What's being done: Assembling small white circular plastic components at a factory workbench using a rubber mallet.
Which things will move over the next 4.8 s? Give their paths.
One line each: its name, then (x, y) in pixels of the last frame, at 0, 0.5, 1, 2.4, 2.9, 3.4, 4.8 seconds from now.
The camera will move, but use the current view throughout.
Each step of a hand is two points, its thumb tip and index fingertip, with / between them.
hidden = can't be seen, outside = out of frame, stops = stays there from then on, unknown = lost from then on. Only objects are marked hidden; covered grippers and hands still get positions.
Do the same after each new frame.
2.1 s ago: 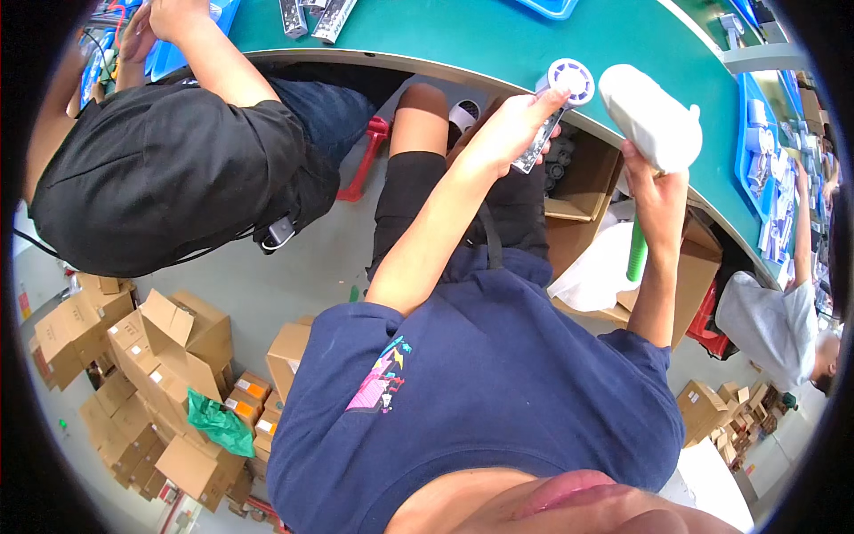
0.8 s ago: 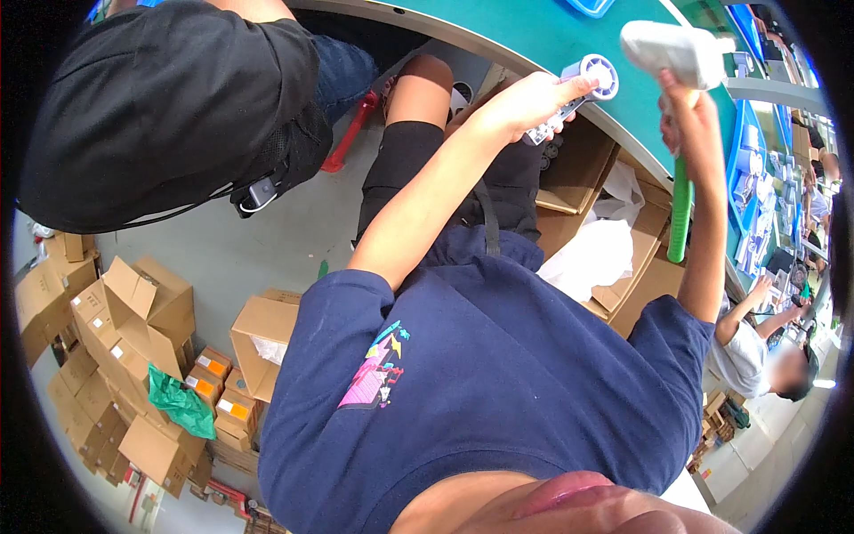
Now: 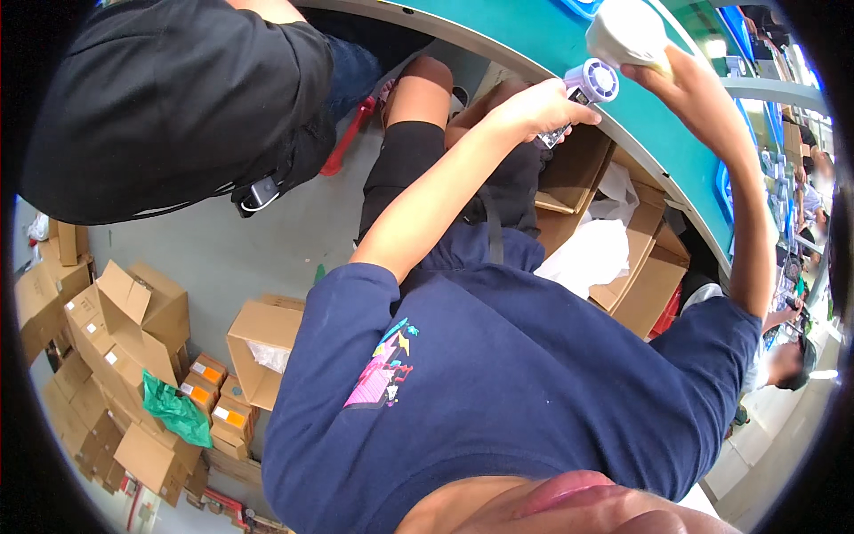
white-headed mallet with green handle: (638, 47) (628, 117) (651, 139) (670, 72) stops
lavender handheld fan body: (582, 96) (582, 98) (589, 92) (696, 42) (710, 3) outside outside
left hand: (603, 121)/(586, 120) (610, 120)/(603, 121) (602, 122)/(588, 122) (637, 15)/(650, 39) (544, 23)/(536, 24) (531, 27)/(527, 32) (524, 24)/(519, 29)
right hand: (628, 69)/(633, 59) (626, 144)/(637, 105) (628, 156)/(633, 146) (613, 78)/(617, 75) (686, 6)/(687, 17) outside/(681, 10) outside/(684, 8)

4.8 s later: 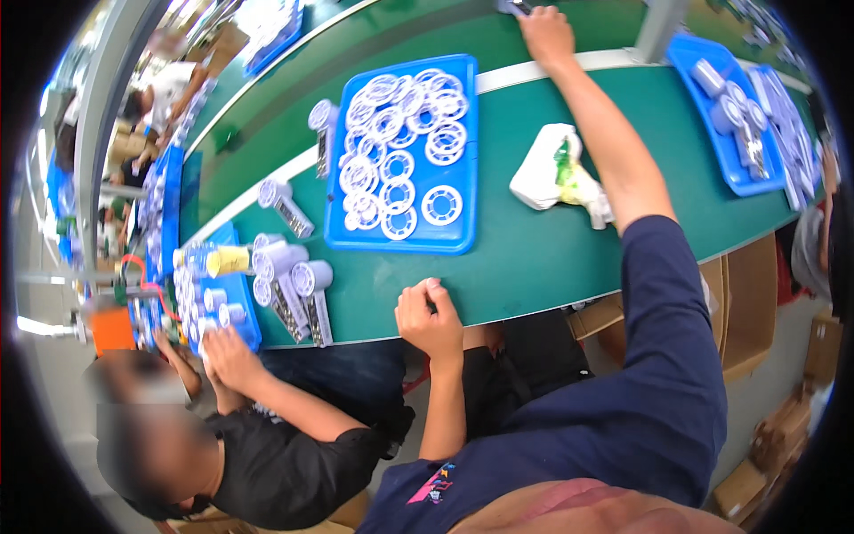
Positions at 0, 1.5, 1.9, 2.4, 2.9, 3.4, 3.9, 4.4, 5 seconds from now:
lavender handheld fan body: (515, 7) (507, 71) stops
lavender handheld fan body: (280, 275) (280, 275) (284, 261) (266, 284) (381, 329) (385, 327) (387, 329) (401, 331) (401, 329)
lavender handheld fan body: (323, 133) (323, 133) (323, 133) (323, 133) (323, 133) (326, 130) (323, 211) stops
left hand: (432, 281)/(436, 284) (355, 309)/(340, 308) (313, 273)/(290, 282) (296, 301)/(285, 302) (407, 341)/(401, 338) (409, 342)/(408, 333) (395, 337)/(415, 327) (406, 339)/(426, 327) (406, 335)/(426, 325)
right hand: (519, 18)/(539, 15) (665, 114)/(667, 94) (455, 199)/(450, 181) (448, 251)/(447, 241) (392, 173)/(384, 156) (329, 152)/(336, 134) (380, 192)/(378, 179) (412, 217)/(408, 196) (407, 221)/(404, 210)

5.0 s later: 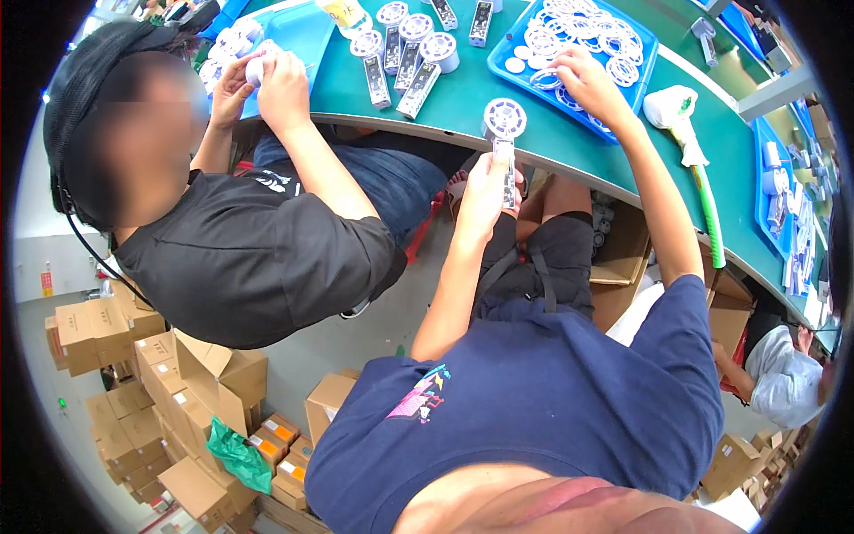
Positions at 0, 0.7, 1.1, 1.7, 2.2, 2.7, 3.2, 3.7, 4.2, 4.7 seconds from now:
lavender handheld fan body: (504, 140) (518, 139) (535, 144) (544, 150) (537, 155) (558, 163) (588, 176) stops
white slotted plastic ring: (544, 79) (544, 79) (544, 79) (544, 79) (544, 79) (644, 160) (641, 173) (611, 149) (592, 158) (588, 156)
small white round cap: hidden (527, 116) (547, 123) (558, 129) (542, 133) (564, 143) (596, 158) stops
left hand: (501, 151)/(514, 159) (511, 146)/(522, 156) (538, 153)/(540, 165) (548, 161)/(545, 171) (531, 161)/(540, 172) (547, 170)/(558, 181) (576, 182)/(583, 195) (575, 175)/(581, 192) (573, 176)/(579, 194) (581, 169)/(581, 192)
right hand: (555, 68)/(552, 62) (538, 105)/(550, 124) (556, 138)/(554, 119) (563, 140)/(566, 127) (551, 88)/(546, 77) (644, 145)/(637, 138) (631, 182)/(652, 161) (614, 172)/(630, 127) (600, 180)/(600, 136) (599, 178)/(599, 137)

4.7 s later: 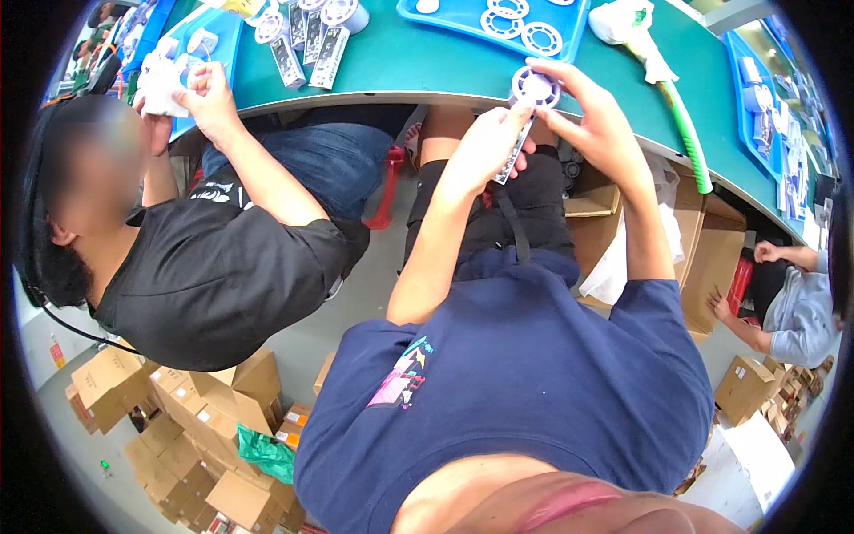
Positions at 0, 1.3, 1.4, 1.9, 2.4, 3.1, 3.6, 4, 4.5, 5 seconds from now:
white-headed mallet with green handle: (638, 37) (628, 108) (652, 109) (608, 67) (554, 31) (560, 114) (606, 134) (642, 104) (611, 40) (679, 58)
lavender handheld fan body: (527, 109) (527, 103) (530, 105) (529, 108) (526, 103) (525, 123) (528, 101) (520, 106) (499, 106) (524, 31)
white slotted plastic ring: (536, 87) (533, 86) (536, 87) (530, 92) (529, 88) (531, 81) (533, 76) (531, 83) (510, 84) outside
small white round cap: (536, 87) (539, 83) (543, 84) (542, 86) (541, 81) (541, 76) (541, 72) (533, 82) (508, 85) (506, 7)
left hand: (526, 103)/(534, 128) (534, 101)/(528, 133) (535, 100)/(528, 134) (536, 104)/(527, 136) (558, 122)/(539, 133) (569, 156)/(564, 114) (563, 147)/(544, 139) (543, 150)/(524, 133) (511, 138)/(503, 129) (536, 53)/(521, 32)
right hand: (548, 109)/(540, 64) (632, 132)/(623, 126) (637, 130)/(625, 126) (639, 80)/(625, 86) (573, 26)/(586, 39) (585, 142)/(584, 87) (613, 168)/(622, 132) (626, 125)/(623, 118) (621, 69)/(626, 47) (625, 75)/(642, 53)

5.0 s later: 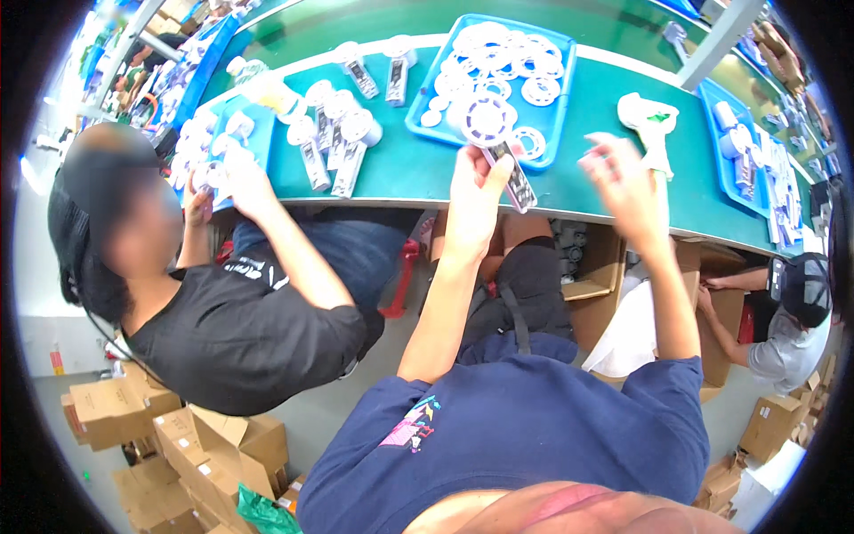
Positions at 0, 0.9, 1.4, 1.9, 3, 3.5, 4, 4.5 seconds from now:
lavender handheld fan body: (496, 144) outside (605, 39) stops
lavender handheld fan body: (355, 147) (355, 147) (359, 154) (401, 186) (438, 201) (451, 200) (450, 200) (455, 191)
white slotted plastic ring: (486, 119) outside outside outside hidden hidden hidden hidden
white slotted plastic ring: (528, 143) (528, 143) (528, 143) (528, 143) (528, 143) (530, 134) (579, 123) (584, 154)
small white round cap: hidden (425, 115) (425, 115) (431, 99) (440, 184) (447, 177) (447, 178) (454, 168)
left hand: (511, 159)/(500, 139) (406, 179)/(393, 174) (377, 183)/(356, 181) (404, 199)/(421, 201) (462, 213)/(460, 218) (450, 208)/(467, 210) (445, 207)/(468, 209) (441, 195)/(468, 201)
right hand: (593, 161)/(607, 136) (595, 21)/(613, 28) (526, 29)/(523, 13) (449, 109)/(436, 102) (458, 190)/(458, 165) (530, 123)/(530, 106) (588, 132)/(585, 123) (578, 166)/(595, 142)

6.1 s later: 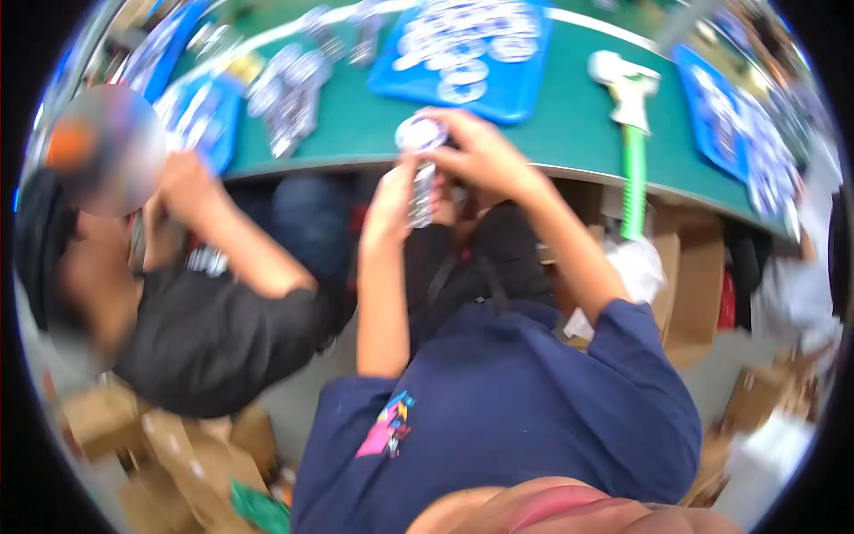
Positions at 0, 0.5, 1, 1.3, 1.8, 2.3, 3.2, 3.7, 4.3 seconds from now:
white-headed mallet with green handle: (628, 91) (620, 84) (454, 114) (440, 94) (384, 90) (358, 107) (466, 147) (440, 93) (576, 63)
lavender handheld fan body: (422, 158) (416, 163) (412, 158) (413, 161) (411, 160) (416, 160) (425, 156) (419, 155) (400, 159)
white slotted plastic ring: (420, 133) (416, 140) (409, 136) (414, 137) (412, 135) (416, 132) (419, 129) (419, 127) (391, 131)
small white round cap: (420, 133) (416, 139) (415, 138) (415, 136) (412, 133) (416, 130) (419, 127) (420, 125) (390, 131)
left hand: (406, 147)/(431, 166) (411, 149)/(434, 176) (408, 145)/(427, 177) (409, 142)/(428, 174) (436, 164)/(430, 172) (397, 164)/(432, 171) (406, 162)/(440, 168) (402, 160)/(435, 170) (389, 165)/(421, 164)
right hand: (427, 154)/(424, 116) (609, 99)/(638, 91) (470, 134)/(476, 123) (453, 105)/(460, 99) (391, 97)/(402, 78) (386, 133)/(399, 95) (482, 179)/(482, 136) (455, 113)/(460, 96) (573, 89)/(580, 68)

